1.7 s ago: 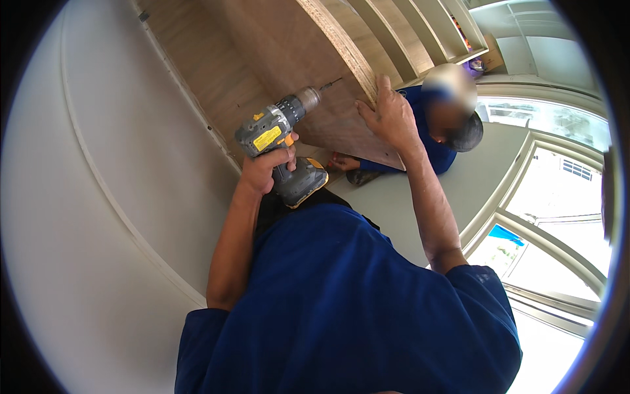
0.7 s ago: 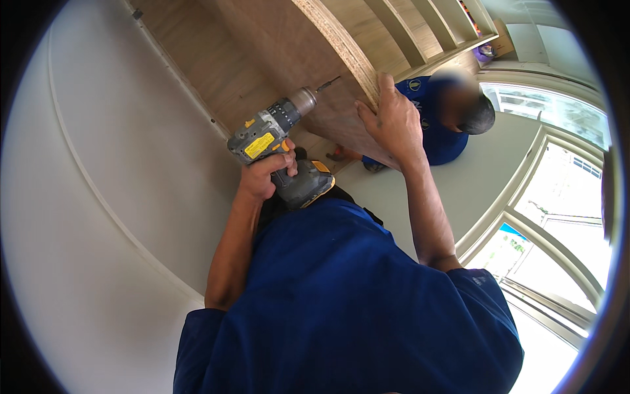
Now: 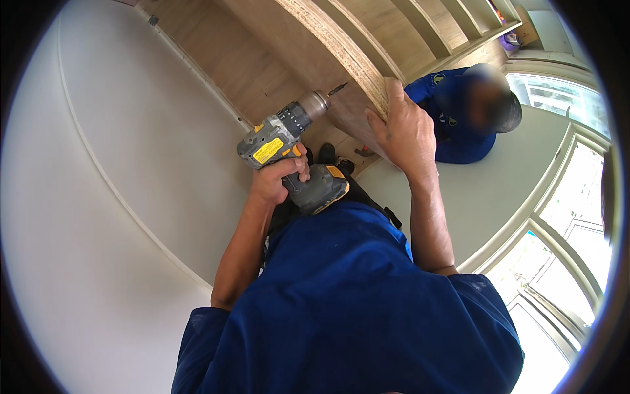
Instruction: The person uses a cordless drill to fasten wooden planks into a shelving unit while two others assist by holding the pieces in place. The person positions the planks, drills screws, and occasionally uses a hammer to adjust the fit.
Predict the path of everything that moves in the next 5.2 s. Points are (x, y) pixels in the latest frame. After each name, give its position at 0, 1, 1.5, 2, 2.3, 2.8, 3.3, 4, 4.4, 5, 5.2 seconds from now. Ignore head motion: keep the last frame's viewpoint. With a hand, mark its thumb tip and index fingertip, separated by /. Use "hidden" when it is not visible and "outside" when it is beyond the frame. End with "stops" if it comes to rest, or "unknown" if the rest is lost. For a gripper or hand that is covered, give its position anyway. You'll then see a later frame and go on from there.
grey and yellow cordless drill: (275, 139) (251, 146) (229, 136) outside outside outside hidden hidden outside outside outside
cardboard box of screws: (345, 166) (345, 166) (345, 166) (345, 166) (345, 166) (345, 166) (337, 170) (331, 171) (344, 193) (442, 183) (383, 49)
left hand: (299, 162)/(302, 148) (265, 162)/(280, 139) (242, 147)/(238, 141) (228, 6)/outside outside outside outside unknown
right hand: (371, 113)/(388, 84) (374, 111)/(392, 87) (398, 160)/(408, 129) (405, 165)/(416, 129) (434, 194)/(448, 181) (334, 196)/(333, 195) (334, 173)/(334, 173) (319, 178)/(318, 179) (331, 205)/(330, 202) (425, 252)/(417, 244) (435, 149)/(425, 155)

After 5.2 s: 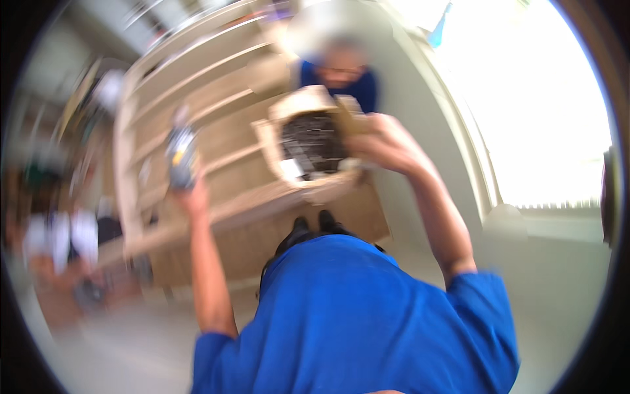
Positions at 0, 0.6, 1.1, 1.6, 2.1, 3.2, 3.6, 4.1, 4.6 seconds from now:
grey and yellow cordless drill: (181, 158) (187, 308) (219, 287) (235, 282) (237, 282) (225, 293) (199, 298) (205, 291) (210, 282)
cardboard box of screws: (311, 144) (215, 175) (173, 199) (182, 206) (181, 209) (188, 214) (189, 217) (183, 217) (176, 215)
left hand: (203, 157)/(190, 151) (201, 291)/(196, 296) (230, 287)/(225, 288) (245, 280)/(239, 281) (248, 279)/(246, 281) (237, 287)/(230, 288) (209, 283)/(200, 282) (215, 277)/(204, 276) (220, 270)/(211, 270)
right hand: (363, 138)/(367, 142) (224, 146)/(227, 141) (172, 182)/(181, 182) (175, 187)/(184, 184) (175, 188)/(177, 185) (190, 195)/(187, 191) (186, 201)/(190, 198) (175, 205)/(165, 192) (171, 194)/(158, 186)

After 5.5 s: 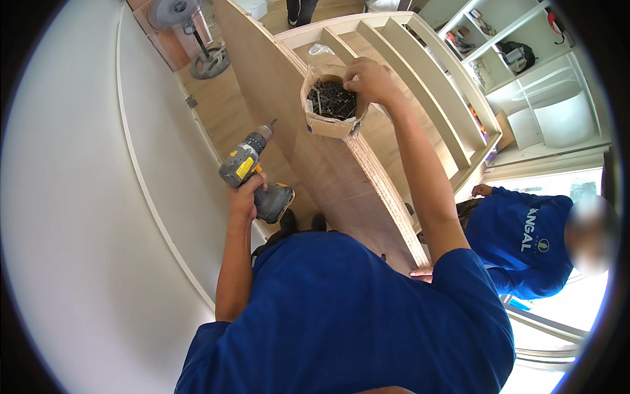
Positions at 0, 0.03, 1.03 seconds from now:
right hand: (346, 88)/(346, 83) (349, 86)/(349, 81) (332, 97)/(331, 95)

